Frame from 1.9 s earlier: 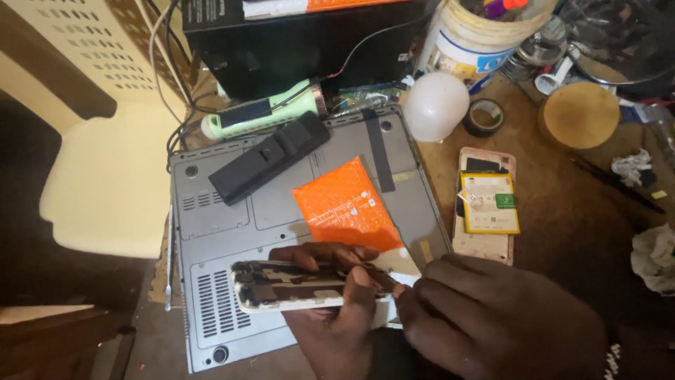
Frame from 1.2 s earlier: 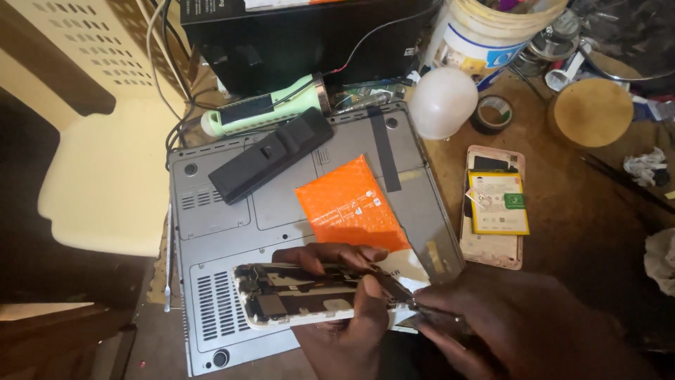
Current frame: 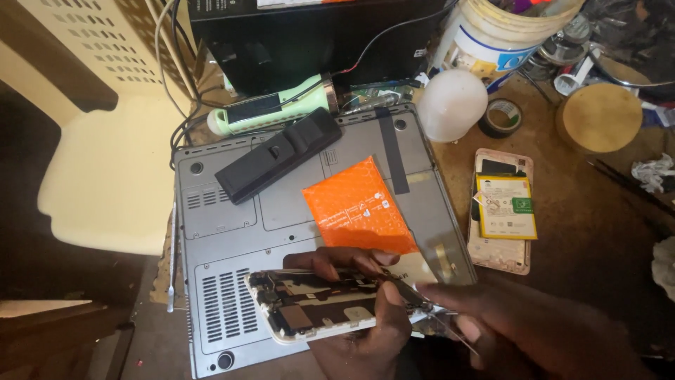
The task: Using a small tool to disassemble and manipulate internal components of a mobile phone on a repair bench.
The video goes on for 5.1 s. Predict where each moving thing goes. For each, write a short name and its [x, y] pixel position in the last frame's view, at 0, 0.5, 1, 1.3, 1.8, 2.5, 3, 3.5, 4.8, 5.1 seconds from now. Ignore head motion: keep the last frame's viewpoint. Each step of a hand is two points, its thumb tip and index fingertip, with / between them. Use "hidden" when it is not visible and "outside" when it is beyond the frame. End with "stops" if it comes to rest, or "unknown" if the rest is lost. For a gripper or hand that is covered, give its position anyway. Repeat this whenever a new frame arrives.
opened white phone frame: [334, 303] [333, 303] [334, 304] [335, 306] [340, 311] [335, 308] [334, 310] [332, 312] [344, 314] [343, 302]
left hand: [387, 280]/[337, 277] [387, 278]/[337, 272] [389, 280]/[337, 272] [394, 279]/[343, 273] [400, 285]/[358, 276] [395, 283]/[340, 275] [398, 280]/[340, 274] [398, 271]/[342, 277] [403, 289]/[345, 282] [395, 278]/[345, 275]
right hand: [464, 331]/[425, 291] [457, 340]/[444, 296] [471, 338]/[446, 307] [475, 345]/[448, 302] [458, 345]/[433, 299] [451, 349]/[433, 288] [450, 355]/[438, 300] [436, 345]/[428, 309] [432, 342]/[444, 316] [456, 340]/[436, 296]

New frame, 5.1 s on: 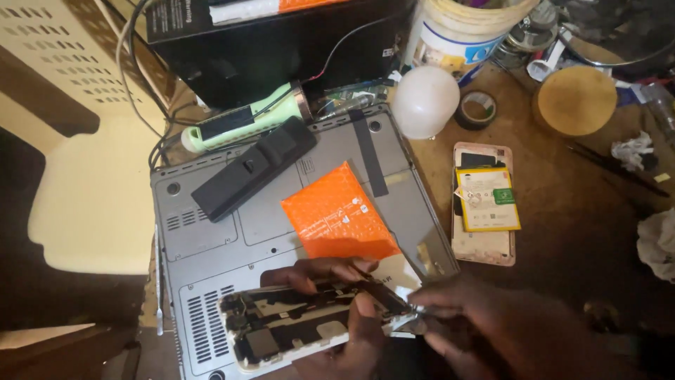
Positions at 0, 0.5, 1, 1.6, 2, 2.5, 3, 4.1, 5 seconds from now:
metal nail clipper: [431, 316] [422, 336] [418, 333] [418, 333] [464, 246] [427, 345] [424, 342] [442, 269] [422, 345]
left hand: [359, 292]/[312, 294] [359, 289]/[313, 290] [359, 291]/[310, 293] [357, 290]/[305, 291] [363, 290]/[313, 296] [364, 287]/[319, 285] [362, 288]/[319, 285] [366, 291]/[318, 292] [363, 285]/[324, 279]
right hand: [437, 343]/[415, 300] [425, 358]/[408, 318] [424, 341]/[409, 312] [401, 352]/[407, 316] [452, 268]/[440, 242] [426, 352]/[403, 326] [419, 338]/[394, 327] [431, 337]/[420, 305] [426, 339]/[397, 322]

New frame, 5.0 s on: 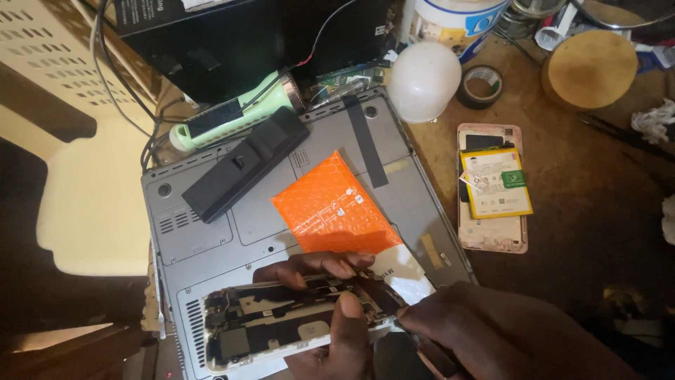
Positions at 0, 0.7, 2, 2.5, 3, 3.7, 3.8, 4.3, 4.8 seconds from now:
left hand: [346, 291]/[307, 286] [350, 292]/[304, 290] [342, 295]/[295, 297] [348, 297]/[297, 299] [342, 295]/[302, 291] [344, 299]/[302, 294] stops
right hand: [424, 339]/[394, 322] [431, 345]/[404, 325] [396, 330]/[397, 314] [412, 355]/[419, 342] [417, 355]/[407, 329] [415, 346]/[397, 318] [417, 344]/[402, 312] [423, 332]/[416, 313] [417, 340]/[406, 321]

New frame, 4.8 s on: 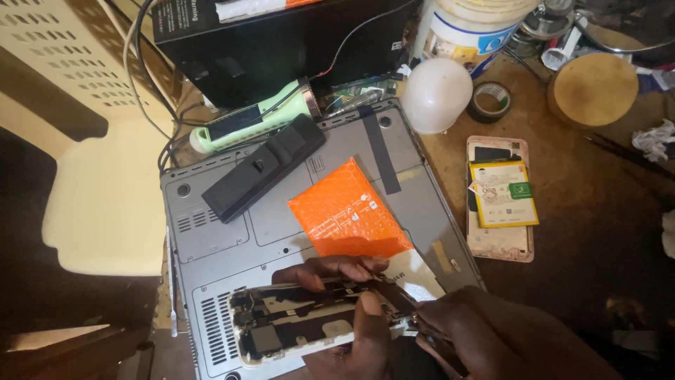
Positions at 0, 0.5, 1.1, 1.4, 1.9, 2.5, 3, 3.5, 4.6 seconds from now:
opened white phone frame: [317, 320] [316, 323] [332, 323] [332, 308] [322, 302] [323, 303] stops
metal nail clipper: [432, 337] [431, 336] [510, 243] [542, 206] [581, 162] [581, 162] [581, 162] [581, 162] [579, 180]
left hand: [367, 289]/[323, 289] [369, 291]/[321, 294] [379, 296]/[336, 295] [375, 281]/[331, 288] [361, 271]/[323, 279] [361, 274]/[321, 281] [364, 284]/[325, 286] [365, 283]/[324, 287] [369, 285]/[327, 286]
right hand: [432, 337]/[422, 319] [422, 347]/[427, 323] [495, 263]/[482, 244] [592, 186]/[588, 167] outside outside outside/[662, 112] [619, 169]/[593, 142] [587, 195]/[595, 201]

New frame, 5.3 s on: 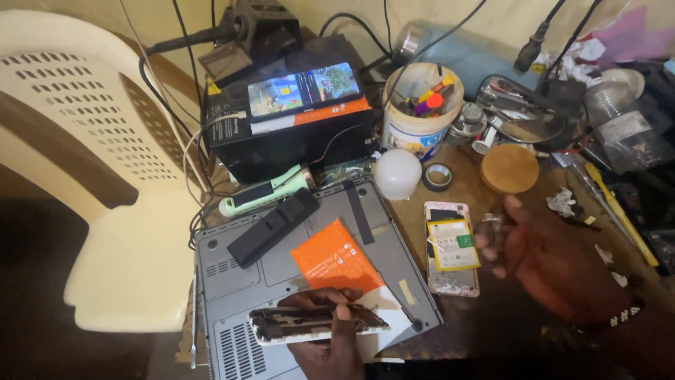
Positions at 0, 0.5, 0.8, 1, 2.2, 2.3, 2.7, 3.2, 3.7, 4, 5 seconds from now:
metal nail clipper: [493, 227] [440, 285] [404, 336] [400, 334] [391, 342] [390, 341] [392, 342] [389, 341] [371, 335] [388, 333] [385, 336]
right hand: [510, 201]/[489, 232] [433, 299]/[431, 288] [406, 350]/[403, 336] [403, 347]/[388, 320] [399, 362]/[374, 330] [401, 361]/[375, 329] [401, 365]/[375, 326] [398, 365]/[375, 326] [382, 349]/[370, 338] [387, 348]/[376, 323] [381, 354]/[372, 329]

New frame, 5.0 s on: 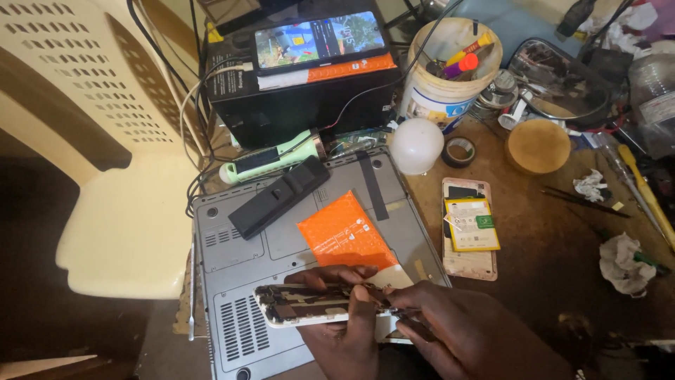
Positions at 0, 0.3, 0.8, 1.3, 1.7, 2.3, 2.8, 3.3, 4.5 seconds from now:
metal nail clipper: [405, 315] [405, 317] [402, 321] [415, 306] [431, 295] [410, 316] [402, 312] [410, 310] [415, 307]
right hand: [400, 334]/[390, 307] [399, 336]/[393, 308] [413, 330]/[391, 310] [414, 315]/[394, 302] [421, 314]/[422, 293] [410, 337]/[397, 306] [409, 333]/[409, 312] [408, 329]/[401, 303] [409, 324]/[418, 298]

